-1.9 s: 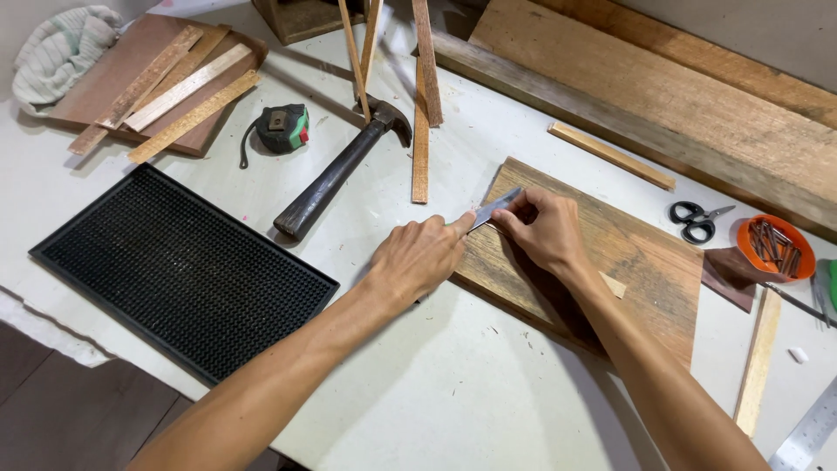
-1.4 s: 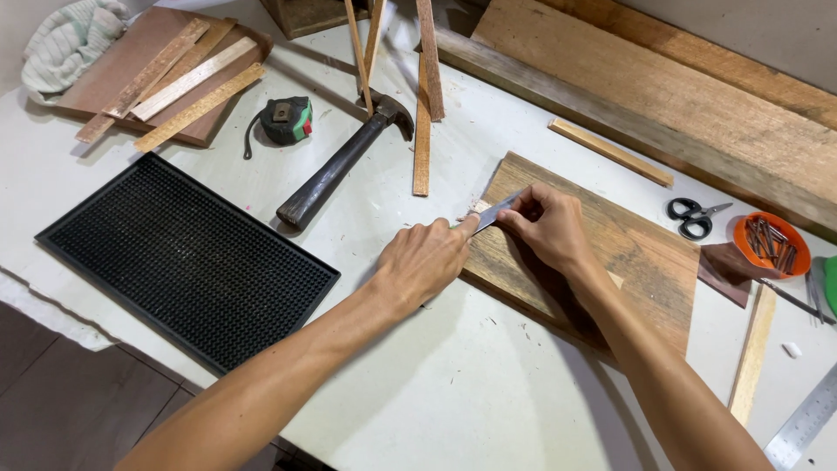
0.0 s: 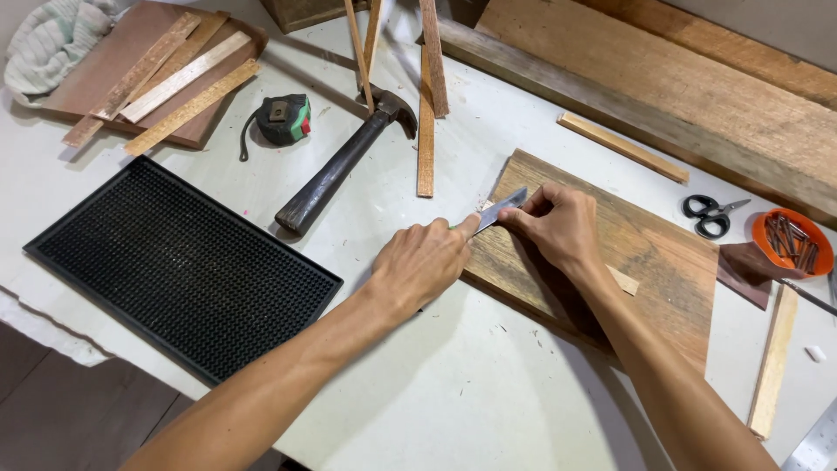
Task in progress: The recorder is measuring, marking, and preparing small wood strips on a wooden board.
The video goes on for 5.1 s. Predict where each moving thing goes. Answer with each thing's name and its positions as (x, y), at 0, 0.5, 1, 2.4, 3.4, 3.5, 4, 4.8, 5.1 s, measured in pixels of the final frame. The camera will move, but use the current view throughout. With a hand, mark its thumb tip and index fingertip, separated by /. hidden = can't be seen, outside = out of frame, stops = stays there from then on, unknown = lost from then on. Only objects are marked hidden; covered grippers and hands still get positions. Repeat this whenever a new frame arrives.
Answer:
knife with black and green handle: (460, 230) (464, 225) (371, 227) (350, 252) stops
thin pale wood strip: (556, 246) (554, 260) (551, 264) (590, 265) (632, 279) (631, 288) (625, 296) (674, 316) (710, 324)
left hand: (460, 245)/(471, 215) (458, 243)/(466, 215) (357, 258)/(357, 223) (510, 222)/(502, 214) (528, 230)/(531, 226) (528, 239)/(524, 240) (521, 246)/(511, 246) (578, 272)/(576, 272) (626, 279)/(619, 283)
right hand: (504, 214)/(522, 216) (502, 214)/(509, 220) (407, 253)/(395, 219) (528, 240)/(534, 225) (561, 252)/(569, 243) (560, 258)/(567, 249) (559, 265)/(562, 259) (609, 291)/(613, 281) (681, 312)/(688, 304)

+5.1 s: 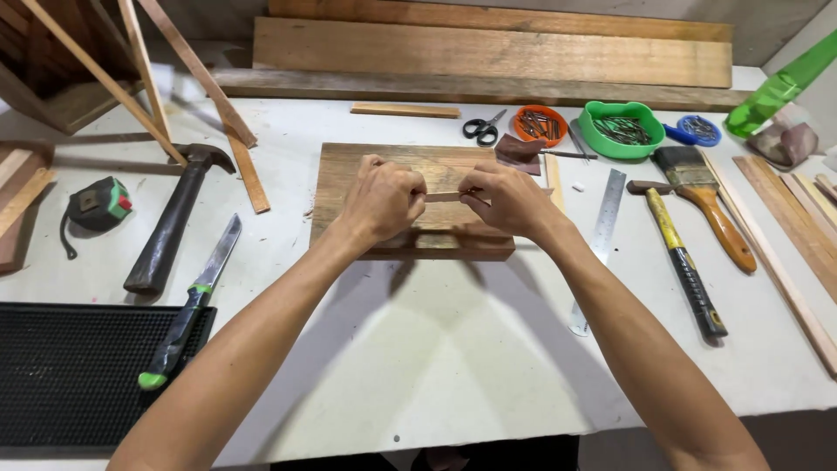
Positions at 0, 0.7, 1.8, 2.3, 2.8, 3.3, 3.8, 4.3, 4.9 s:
thin pale wood strip: (473, 196) (381, 201) (338, 220) (347, 215) (354, 217) (408, 222) (428, 213) (382, 211) (366, 210)
left hand: (419, 195)/(418, 201) (369, 208)/(365, 207) (347, 200)/(345, 182) (337, 206)/(331, 191) (335, 208)/(331, 194) (393, 236)/(376, 210) (427, 248)/(392, 200) (368, 260)/(322, 222) (249, 256)/(224, 228)
right hand: (465, 201)/(466, 193) (382, 203)/(387, 187) (352, 215)/(362, 169) (342, 216)/(339, 166) (347, 219)/(332, 173) (398, 227)/(379, 198) (427, 213)/(404, 202) (372, 210)/(350, 202) (284, 230)/(259, 211)

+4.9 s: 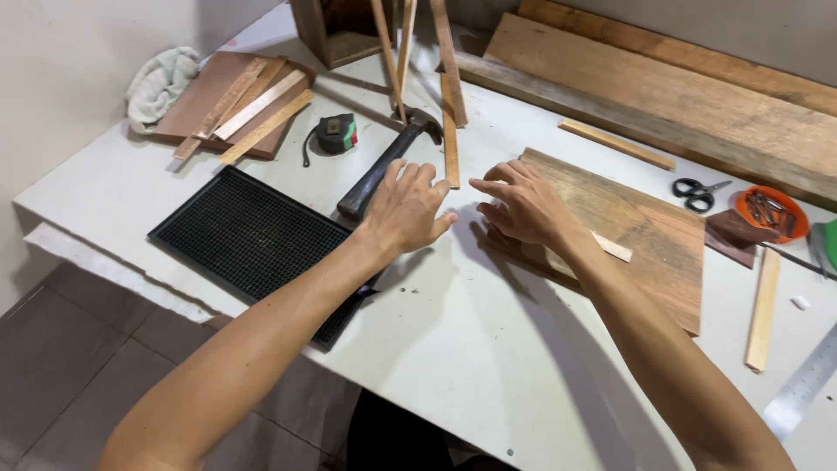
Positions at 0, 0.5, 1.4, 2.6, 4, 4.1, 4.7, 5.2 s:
knife with black and green handle: (378, 231) (377, 231) (486, 207) stops
thin pale wood strip: (565, 228) (565, 228) (565, 228) (572, 203) stops
left hand: (454, 221)/(442, 190) (377, 248)/(347, 231) (473, 228)/(464, 221) (477, 209)/(487, 183) (490, 200)/(498, 178) (488, 203)/(498, 183) (493, 204)/(500, 182) (484, 208)/(495, 184)
right hand: (484, 209)/(470, 185) (397, 221)/(374, 208) (512, 214)/(503, 201) (520, 192)/(527, 193) stops

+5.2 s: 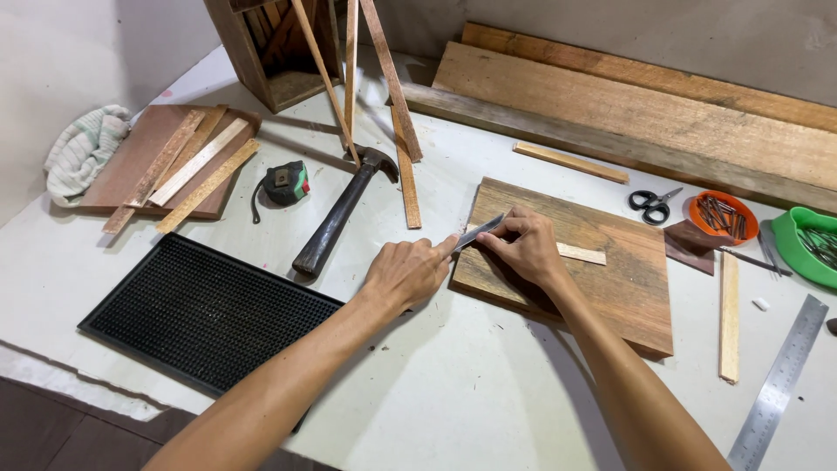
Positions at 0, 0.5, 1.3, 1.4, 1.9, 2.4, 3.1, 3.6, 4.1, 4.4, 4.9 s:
left hand: (446, 262)/(455, 234) (452, 253)/(461, 229) (452, 256)/(459, 230) (453, 254)/(459, 228) (448, 247)/(457, 224) (449, 247)/(452, 227) (451, 256)/(445, 221) (451, 245)/(447, 219) (455, 251)/(451, 221) (457, 262)/(454, 223) (462, 264)/(457, 213)
right hand: (481, 239)/(489, 236) (484, 233)/(492, 238) (478, 236)/(491, 242) (480, 235)/(492, 241) (479, 229)/(492, 230) (479, 236)/(476, 219) (472, 230)/(471, 222) (473, 226)/(472, 220) (471, 235)/(473, 228) (479, 232)/(482, 229) (483, 230)/(488, 226)

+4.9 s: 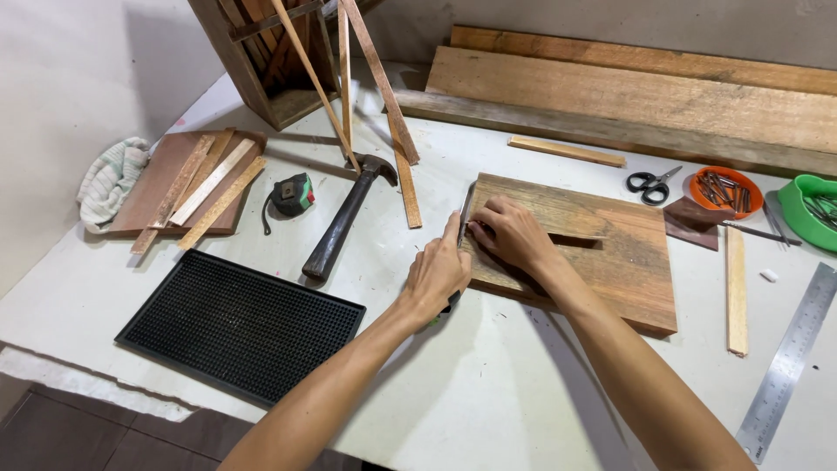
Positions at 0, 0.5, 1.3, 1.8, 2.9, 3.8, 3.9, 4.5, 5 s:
knife with black and green handle: (459, 242) (456, 244) (454, 244) (449, 242) (354, 249) (352, 256) stops
thin pale wood strip: (536, 233) (537, 235) (532, 236) (527, 239) (519, 234) stops
black and green tape measure: (292, 195) (292, 195) (292, 195) (292, 195) (292, 195) (292, 195) (292, 195) (274, 190) (256, 172)
left hand: (455, 257)/(447, 210) (449, 258)/(442, 211) (447, 256)/(440, 215) (443, 252)/(437, 214) (355, 267)/(350, 255) (291, 255)/(270, 213) (270, 232)/(243, 192) (273, 211)/(256, 175) (257, 195)/(240, 150)
right hand: (473, 225)/(478, 221) (470, 225)/(475, 220) (465, 225)/(472, 221) (463, 227)/(466, 222) (373, 278)/(366, 234) (316, 236)/(302, 190) (295, 221)/(280, 172) (276, 198)/(260, 160) (260, 188)/(249, 137)

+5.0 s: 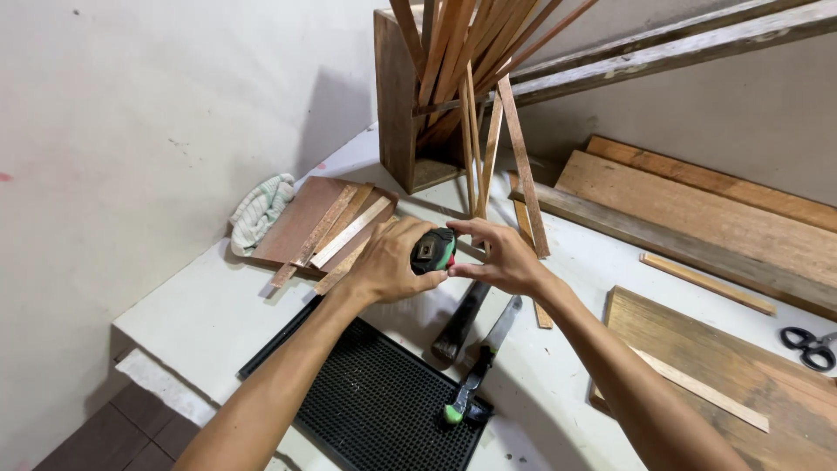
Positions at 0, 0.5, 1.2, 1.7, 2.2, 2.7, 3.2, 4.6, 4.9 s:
black and green tape measure: (433, 251) (554, 305) outside outside outside outside (763, 400) (666, 370) (652, 353)
left hand: (443, 280)/(432, 230) (578, 349)/(571, 288) outside outside outside outside outside (715, 406)/(709, 395) (697, 380)/(694, 373)
right hand: (450, 275)/(448, 222) (595, 326)/(586, 300) outside outside outside outside outside (772, 424)/(768, 421) (767, 416)/(766, 408)

